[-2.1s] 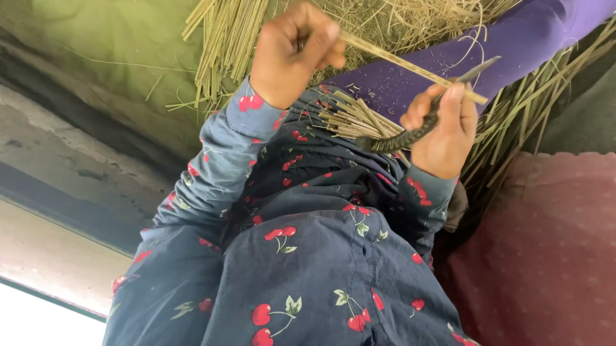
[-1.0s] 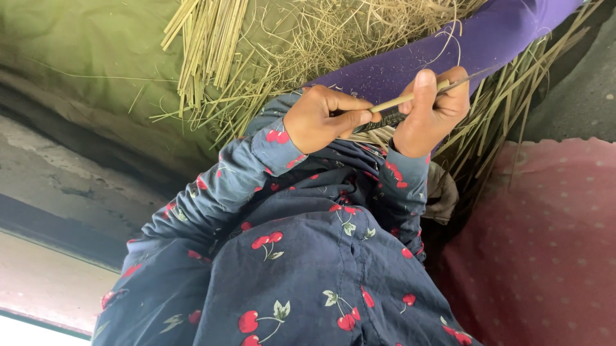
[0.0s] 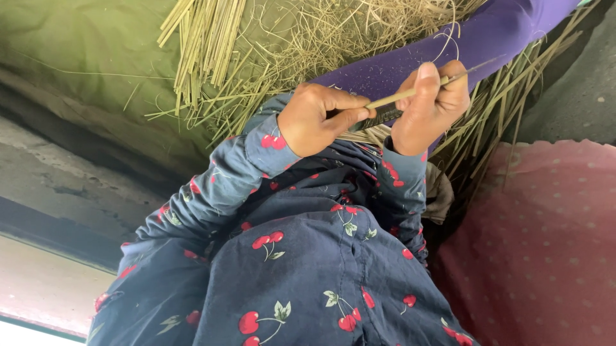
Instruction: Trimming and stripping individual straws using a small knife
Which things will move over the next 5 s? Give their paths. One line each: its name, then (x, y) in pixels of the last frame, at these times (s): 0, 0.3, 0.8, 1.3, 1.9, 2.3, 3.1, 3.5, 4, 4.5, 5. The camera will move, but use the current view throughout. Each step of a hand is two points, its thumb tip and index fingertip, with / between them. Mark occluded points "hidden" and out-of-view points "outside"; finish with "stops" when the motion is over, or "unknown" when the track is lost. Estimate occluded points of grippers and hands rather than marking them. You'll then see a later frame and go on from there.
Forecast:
small knife with curved dark handle: (431, 92) (430, 85) (432, 63) (380, 110) (414, 68) (430, 67) (356, 93) (438, 50) (305, 98) (415, 47) (321, 109)
pale straw stalk: (385, 101) (387, 98) (402, 80) (349, 107) (360, 40) (383, 31) (395, 57) (332, 64) (337, 56) (330, 60) (342, 70)
left hand: (358, 114)/(372, 110) (363, 115)/(373, 113) (366, 111)/(362, 131) (321, 85)/(330, 81) (332, 78)/(349, 69) (334, 70)/(346, 70) (335, 91)/(335, 89) (280, 98)/(283, 97) (286, 100)/(285, 100) (282, 105)/(287, 108) (304, 105)/(280, 130)
right hand: (431, 70)/(430, 87) (432, 64)/(425, 78) (452, 54)/(399, 71) (383, 95)/(367, 112) (389, 59)/(416, 27) (432, 60)/(431, 29) (352, 91)/(348, 77) (451, 28)/(453, 28) (303, 94)/(301, 84) (420, 32)/(415, 27) (312, 110)/(302, 98)

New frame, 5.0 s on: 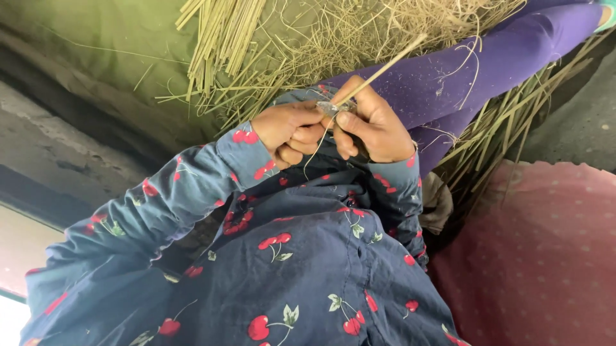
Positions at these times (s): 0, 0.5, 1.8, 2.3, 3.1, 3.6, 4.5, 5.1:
small knife with curved dark handle: (348, 113) (451, 69) (373, 137) (470, 113) (452, 122) (445, 117) (413, 128) (472, 124)
pale straw stalk: (373, 77) (373, 86) (352, 88) (436, 102) (426, 111) (383, 89) (398, 98) (424, 126)
left hand: (328, 108)/(303, 131) (317, 117)/(323, 126) (295, 123)/(304, 139) (375, 120)/(376, 131) (365, 136)/(365, 147) (334, 127)/(337, 133) (341, 128)/(343, 136) (362, 150)/(365, 160)
right hand: (339, 114)/(330, 101) (458, 48)/(459, 37) (365, 130)/(360, 102) (466, 99)/(473, 78) (443, 114)/(446, 105) (438, 112)/(444, 89) (410, 121)/(402, 107) (486, 110)/(476, 97)

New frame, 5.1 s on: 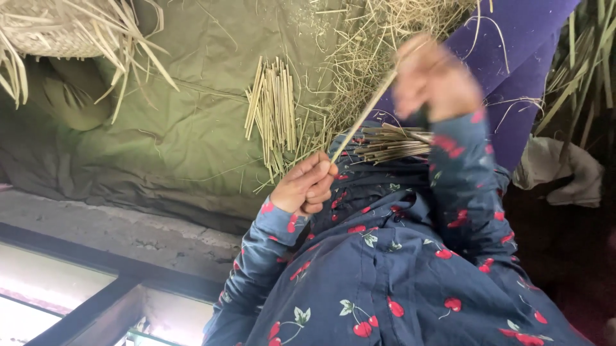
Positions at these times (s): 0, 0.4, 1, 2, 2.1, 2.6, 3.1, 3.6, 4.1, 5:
small knife with curved dark handle: (416, 82) (350, 122) (419, 73) (348, 130) (345, 129) (340, 151) (432, 74) (357, 134) (405, 94) (402, 98)
pale straw stalk: (364, 115) (335, 99) (342, 120) (319, 86) (316, 86) (341, 94) (370, 113) (355, 103) (354, 107) (341, 99)
left hand: (324, 164)/(331, 170) (309, 153)/(313, 156) (314, 155)/(314, 154) (307, 144)/(316, 149) (303, 143)/(314, 149) (312, 147)/(326, 156) (327, 164)/(335, 173) (320, 159)/(327, 166) (321, 162)/(330, 169) (315, 155)/(325, 159)
right hand: (419, 62)/(398, 59) (341, 126)/(331, 124) (377, 85)/(394, 47) (337, 99)/(324, 94) (343, 102)/(316, 95) (333, 143)/(320, 140) (438, 38)/(454, 47) (352, 136)/(347, 131) (410, 61)/(382, 72) (394, 72)/(381, 72)

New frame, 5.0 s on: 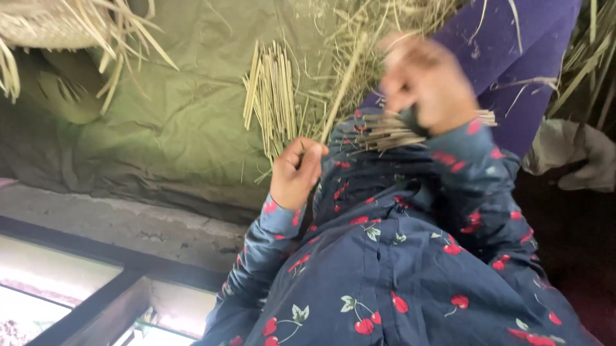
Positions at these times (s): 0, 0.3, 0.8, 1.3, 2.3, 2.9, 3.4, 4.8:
small knife with curved dark handle: (406, 86) (343, 142) (423, 74) (354, 116) (393, 90) (337, 138) (402, 92) (350, 139)
pale straw stalk: (343, 88) (344, 86) (341, 91) (337, 115) (349, 105) (345, 76) (345, 89) (351, 98)
right hand: (397, 59)/(383, 59) (334, 140)/(318, 124) (410, 43)/(397, 30) (342, 116)/(334, 113) (375, 78)/(361, 65) (328, 139)/(311, 124) (403, 50)/(374, 52) (343, 138)/(329, 126)

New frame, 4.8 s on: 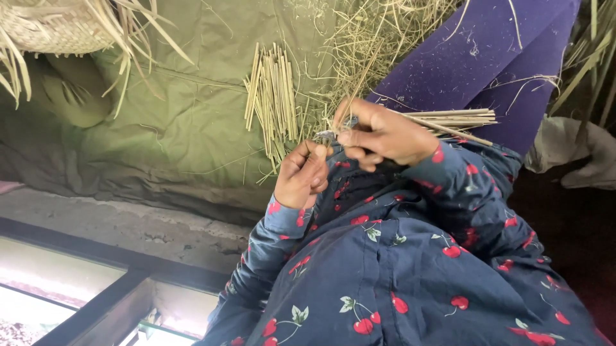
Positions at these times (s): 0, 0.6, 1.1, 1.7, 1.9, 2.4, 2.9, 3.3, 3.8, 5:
small knife with curved dark handle: (350, 139) (407, 66) (332, 114) (334, 101) (313, 124) (400, 46) (293, 120) (285, 114) (300, 106) (303, 111)
pale straw stalk: (351, 98) (354, 95) (311, 134) (302, 169) (300, 168) (291, 200) hidden hidden hidden hidden
left hand: (319, 147)/(327, 152) (327, 151)/(327, 153) (309, 144)/(308, 131) (298, 136)/(303, 121) (296, 135)/(302, 117) (292, 147)/(293, 128) (276, 118)/(285, 102) (281, 109)/(295, 111) (287, 110)/(299, 124) (300, 104)/(315, 122)
right hand: (343, 138)/(329, 126) (408, 31)/(400, 10) (323, 125)/(309, 92) (334, 114)/(321, 69) (325, 134)/(308, 80) outside/(361, 9) (292, 126)/(276, 81) (289, 117)/(260, 81) (305, 107)/(283, 78) (304, 111)/(286, 79)

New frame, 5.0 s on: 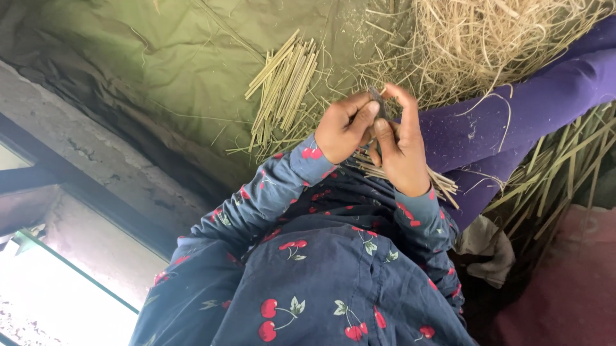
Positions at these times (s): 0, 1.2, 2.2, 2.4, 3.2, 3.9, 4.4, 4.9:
small knife with curved dark handle: (382, 115) (429, 133) (457, 109) (457, 124) (448, 123) (503, 112) (441, 143) (465, 126)
pale straw stalk: (431, 181) (420, 161) (408, 116) (412, 120) (419, 130) (455, 135) (463, 116) (501, 95)
left hand: (375, 106)/(376, 129) (358, 113)/(363, 109) (392, 127)/(405, 119) (399, 130)/(411, 122) (407, 142)/(419, 130) (409, 157)/(411, 178) (408, 151)/(411, 179) (404, 135)/(404, 157)
right hand: (383, 115)/(388, 80) (419, 155)/(428, 138) (462, 94)/(446, 106) (434, 112)/(443, 121) (439, 108)/(438, 121) (495, 89)/(490, 104) (414, 154)/(418, 162) (444, 120)/(445, 125)

